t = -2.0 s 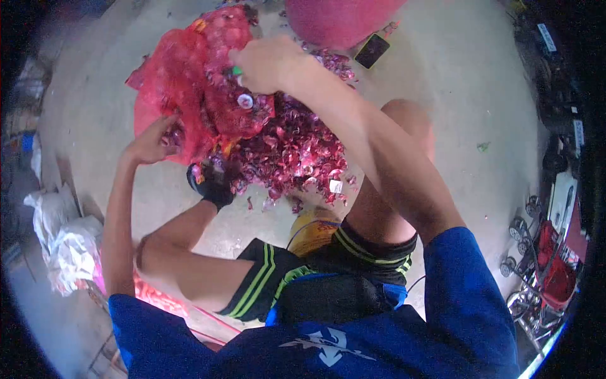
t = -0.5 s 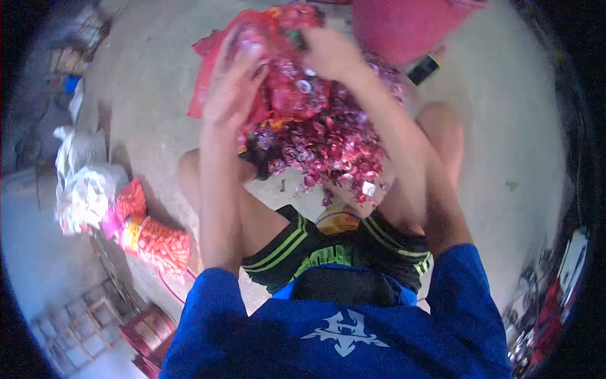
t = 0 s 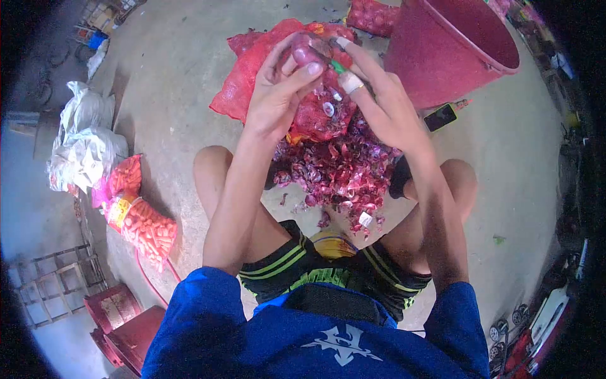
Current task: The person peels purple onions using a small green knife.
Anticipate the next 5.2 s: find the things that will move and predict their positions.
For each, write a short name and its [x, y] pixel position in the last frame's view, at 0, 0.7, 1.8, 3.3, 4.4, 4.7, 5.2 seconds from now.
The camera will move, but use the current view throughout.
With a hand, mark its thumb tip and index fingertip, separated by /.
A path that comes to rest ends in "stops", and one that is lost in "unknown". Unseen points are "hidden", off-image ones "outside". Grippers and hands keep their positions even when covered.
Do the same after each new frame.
small green knife: [336, 65] [333, 67] [337, 72] [353, 69] [336, 75] [340, 52] [355, 62]
purple onion: [309, 52] [305, 55] [314, 72] [303, 66] [305, 69] [306, 68] [306, 55]
left hand: [317, 70]/[299, 36] [321, 75]/[294, 35] [298, 64]/[313, 61] [322, 84]/[295, 39] [322, 84]/[297, 50] [314, 84]/[296, 44] [302, 70]/[295, 46]
right hand: [349, 82]/[343, 43] [342, 80]/[339, 39] [347, 86]/[331, 51] [360, 80]/[353, 50] [344, 87]/[327, 54] [351, 67]/[339, 43] [356, 66]/[340, 41]

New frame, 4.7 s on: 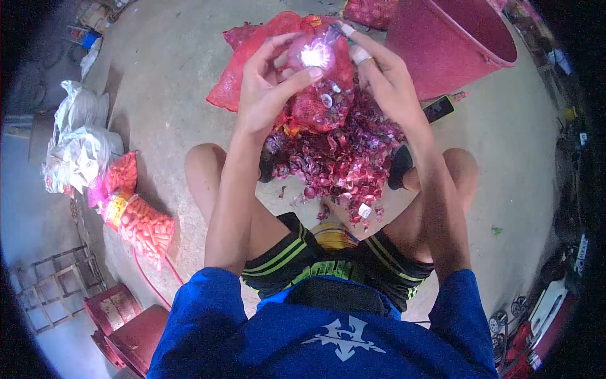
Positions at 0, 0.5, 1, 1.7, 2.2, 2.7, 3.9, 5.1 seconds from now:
small green knife: [345, 42] [361, 51] [382, 55] [375, 41] [361, 57] [342, 67] [343, 66] [348, 60]
purple onion: [312, 56] [310, 44] [320, 45] [303, 48] [290, 47] [302, 56] [302, 54] [307, 57]
left hand: [320, 72]/[301, 33] [307, 59]/[298, 35] [302, 55]/[321, 40] [296, 68]/[297, 29] [299, 67]/[281, 31] [309, 70]/[296, 37] [296, 66]/[302, 39] [311, 70]/[301, 33]
right hand: [356, 57]/[344, 32] [363, 55]/[346, 30] [385, 45]/[370, 25] [377, 51]/[374, 37] [369, 69]/[362, 42] [347, 80]/[343, 35] [354, 80]/[342, 39] [356, 71]/[347, 29]

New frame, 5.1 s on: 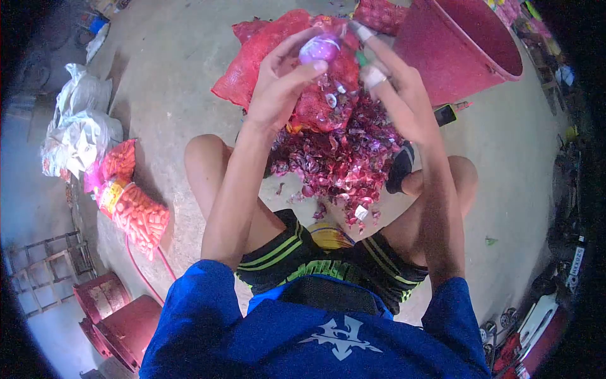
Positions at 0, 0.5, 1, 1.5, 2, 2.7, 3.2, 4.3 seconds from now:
small green knife: [361, 59] [354, 71] [370, 43] [377, 39] [367, 62] [384, 31] [348, 66] [372, 50]
purple onion: [320, 53] [320, 59] [332, 66] [332, 54] [330, 43] [333, 58] [327, 48] [325, 51]
left hand: [323, 66]/[316, 29] [327, 73]/[316, 32] [320, 70]/[330, 38] [325, 66]/[329, 35] [324, 61]/[318, 29] [324, 66]/[335, 38] [326, 63]/[322, 36] [302, 49]/[315, 32]
right hand: [367, 70]/[363, 29] [357, 82]/[347, 40] [377, 56]/[367, 25] [381, 49]/[373, 23] [372, 65]/[365, 30] [386, 44]/[381, 21] [359, 80]/[347, 38] [379, 64]/[370, 35]

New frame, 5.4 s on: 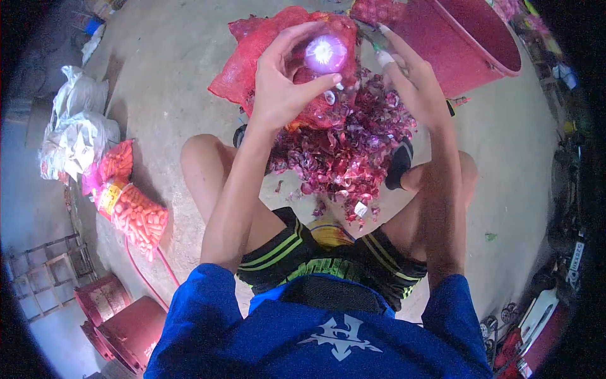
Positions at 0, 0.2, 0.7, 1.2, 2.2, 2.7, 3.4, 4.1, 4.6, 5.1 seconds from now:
small green knife: [376, 47] [367, 51] [352, 60] [384, 51] [404, 89] [399, 81] [402, 81] [373, 43] [363, 63] [361, 58]
purple onion: [325, 55] [324, 54] [321, 43] [316, 48] hidden hidden hidden hidden hidden hidden
purple onion: hidden hidden hidden hidden hidden hidden [266, 48] [331, 48] stops
left hand: [342, 80]/[320, 22] [342, 73]/[322, 25] [321, 56]/[307, 23] [317, 65]/[308, 27] [276, 63]/[270, 58] [292, 38]/[289, 31] [270, 65]/[279, 42] [317, 47]/[324, 32] [332, 58]/[318, 28] [336, 60]/[319, 26]
right hand: [382, 59]/[382, 32] [375, 64]/[370, 31] [357, 74]/[354, 27] [381, 53]/[382, 34] [410, 95]/[408, 76] [404, 85]/[402, 69] [408, 86]/[405, 67] [379, 57]/[373, 28] [369, 73]/[366, 26] [366, 71]/[360, 26]

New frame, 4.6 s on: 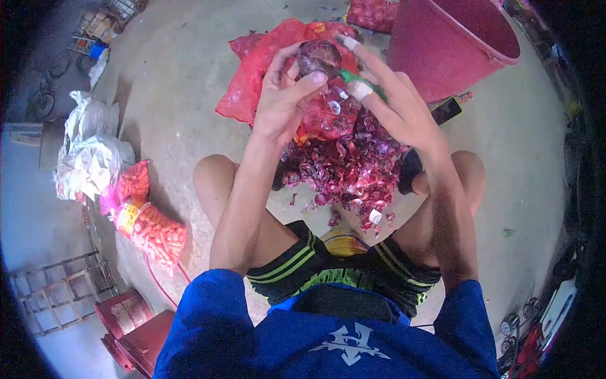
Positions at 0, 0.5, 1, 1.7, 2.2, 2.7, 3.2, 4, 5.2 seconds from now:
small green knife: [351, 78] [349, 72] [344, 66] [367, 60] [361, 57] [356, 57] [394, 47] [342, 75] [357, 46]
purple onion: [319, 60] [319, 60] [319, 67] [321, 56] [309, 55] [293, 55] [322, 64] [298, 53] [319, 78]
left hand: [321, 76]/[306, 45] [325, 77]/[305, 44] [314, 68]/[309, 52] [307, 74]/[316, 38] [297, 60]/[295, 29] [310, 65]/[285, 36] [330, 81]/[313, 43] [317, 73]/[285, 39] [323, 98]/[316, 51]
right hand: [359, 87]/[349, 38] [356, 85]/[345, 39] [354, 80]/[337, 43] [372, 55]/[354, 32] [363, 61]/[354, 46] [344, 71]/[347, 30] [352, 58]/[371, 25] [345, 89]/[340, 66] [363, 63]/[351, 35]

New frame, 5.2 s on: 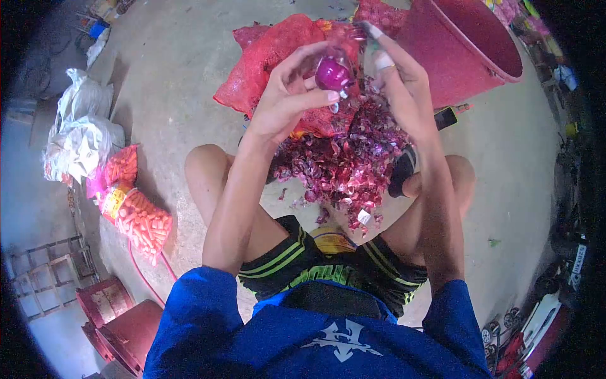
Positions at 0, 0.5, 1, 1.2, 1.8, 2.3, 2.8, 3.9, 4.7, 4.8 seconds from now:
small green knife: [373, 47] [348, 79] [361, 58] [368, 52] [355, 83] [352, 84] [351, 57] [358, 76] [405, 53] [398, 57]
purple onion: [334, 73] [320, 64] [325, 65] [320, 59] [302, 51] [296, 54] [303, 57] [319, 61] [327, 70] [334, 81]
left hand: [338, 92]/[333, 47] [335, 81]/[313, 39] [337, 86]/[321, 43] [335, 84]/[315, 38] [323, 70]/[286, 39] [323, 69]/[285, 40] [330, 71]/[285, 45] [333, 82]/[307, 39] [337, 90]/[320, 39] [346, 98]/[330, 44]
right hand: [377, 64]/[368, 36] [361, 88]/[345, 52] [367, 71]/[352, 47] [375, 70]/[366, 43] [351, 89]/[348, 47] [346, 90]/[345, 46] [353, 79]/[351, 43] [356, 86]/[357, 36] [371, 68]/[376, 35] [364, 72]/[378, 28]

